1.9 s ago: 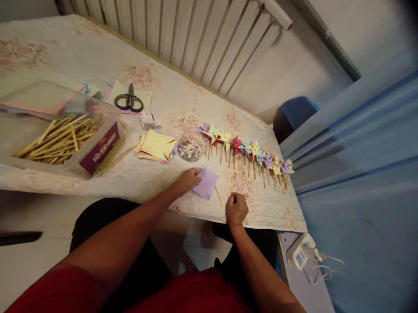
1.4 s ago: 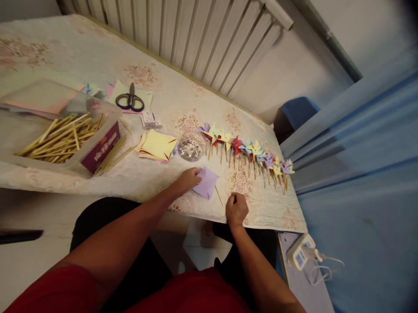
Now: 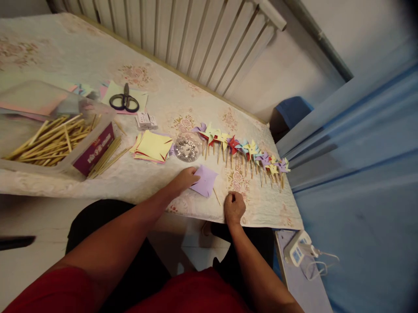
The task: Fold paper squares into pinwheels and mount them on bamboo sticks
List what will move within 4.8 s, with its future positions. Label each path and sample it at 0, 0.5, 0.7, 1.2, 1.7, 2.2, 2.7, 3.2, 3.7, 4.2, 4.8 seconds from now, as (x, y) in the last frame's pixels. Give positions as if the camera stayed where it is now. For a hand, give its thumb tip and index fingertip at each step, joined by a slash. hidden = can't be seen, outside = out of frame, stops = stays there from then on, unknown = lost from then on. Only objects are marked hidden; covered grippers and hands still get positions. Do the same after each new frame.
purple paper square: (204, 181) (207, 178) (208, 180) (215, 179) (217, 179) (215, 176) (214, 177) (214, 178) (214, 178) (216, 171) (207, 171)
left hand: (199, 180)/(199, 178) (204, 176)/(204, 173) (206, 179)/(206, 175) (205, 176)/(202, 169) (206, 184)/(210, 182) (209, 180)/(206, 182) (208, 183)/(204, 183) (207, 183)/(203, 184) (208, 181)/(205, 177) (209, 178)/(211, 173) (206, 175)/(205, 169)
right hand: (232, 195)/(229, 193) (215, 181)/(213, 183) (211, 180)/(211, 177) (218, 178)/(219, 174) (218, 178)/(219, 174) (215, 178)/(215, 178) (213, 180)/(213, 179) (211, 181)/(211, 179) (210, 180)/(211, 179) (218, 174)/(219, 172) (207, 175)/(208, 173)

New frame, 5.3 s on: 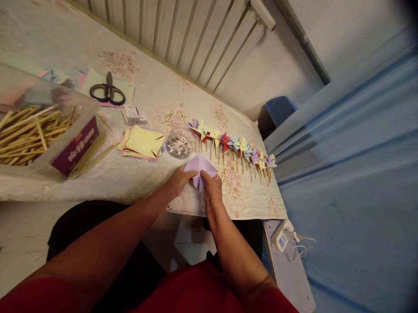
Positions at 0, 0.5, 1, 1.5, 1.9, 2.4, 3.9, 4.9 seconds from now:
right hand: (202, 171)/(203, 170) (203, 170)/(204, 168) (203, 171)/(204, 168) (207, 172)/(206, 173) (213, 183)/(214, 177) (203, 182)/(201, 179) (202, 176)/(201, 181) (201, 176)/(201, 181)

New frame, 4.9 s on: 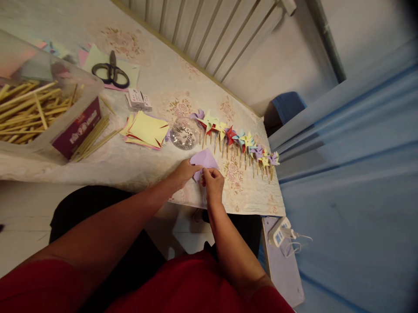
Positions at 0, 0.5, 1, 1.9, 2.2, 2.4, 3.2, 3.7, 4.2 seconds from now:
purple paper square: (204, 162) (206, 169) (204, 173) (209, 160) (204, 161) stops
left hand: (204, 167)/(203, 165) (204, 173)/(205, 170) (201, 177)/(205, 174) (207, 164)/(206, 163) (205, 162)/(203, 163) stops
right hand: (205, 168)/(204, 173) (214, 167)/(214, 170) (206, 175)/(204, 172) (210, 161)/(211, 155) (204, 162)/(205, 157) (204, 162)/(204, 158) (212, 176)/(211, 172) (205, 169)/(203, 170) (205, 166)/(204, 171)

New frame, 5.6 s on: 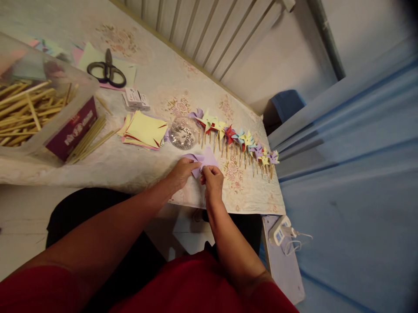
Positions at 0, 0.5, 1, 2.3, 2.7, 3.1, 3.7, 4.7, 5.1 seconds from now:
right hand: (205, 167)/(203, 172) (204, 169)/(204, 171) (206, 175)/(203, 171) (210, 175)/(207, 170) (208, 175)/(205, 171) (208, 176)/(204, 171) (210, 176)/(209, 170) (206, 176)/(205, 177) (203, 176)/(198, 172)

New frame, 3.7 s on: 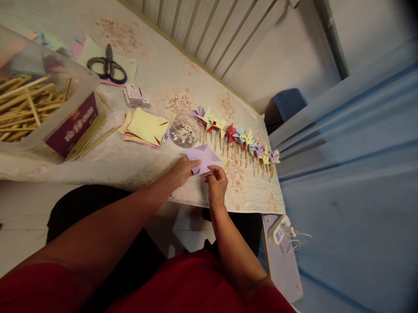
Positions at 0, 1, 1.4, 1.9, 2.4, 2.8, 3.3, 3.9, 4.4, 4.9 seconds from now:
right hand: (211, 175)/(210, 169) (207, 175)/(206, 176) (204, 174)/(198, 170) (202, 174)/(198, 170) (204, 169)/(202, 171) (205, 168)/(203, 171) (206, 167)/(204, 173) (206, 166)/(205, 173) (204, 167)/(203, 174) (227, 164)/(225, 167)

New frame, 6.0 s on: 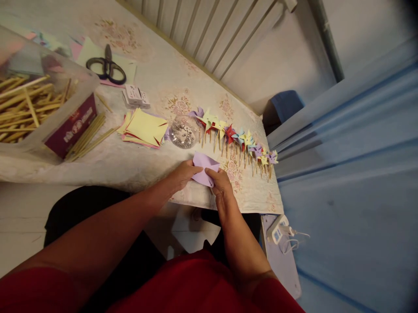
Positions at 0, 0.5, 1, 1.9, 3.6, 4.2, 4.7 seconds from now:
purple paper square: (204, 169) (204, 167) (204, 166) (205, 166) (206, 165) (207, 178) (209, 176)
left hand: (205, 170)/(205, 165) (204, 169)/(205, 165) (203, 169)/(203, 166) (204, 170)/(206, 168) (205, 171)/(207, 170) (205, 183)/(208, 181) (208, 176)/(208, 176)
right hand: (205, 169)/(207, 167) (210, 174)/(211, 170) (212, 178)/(209, 175) (207, 176)/(206, 179) (212, 171)/(212, 176) (207, 180)/(208, 181) (209, 177)/(209, 177)

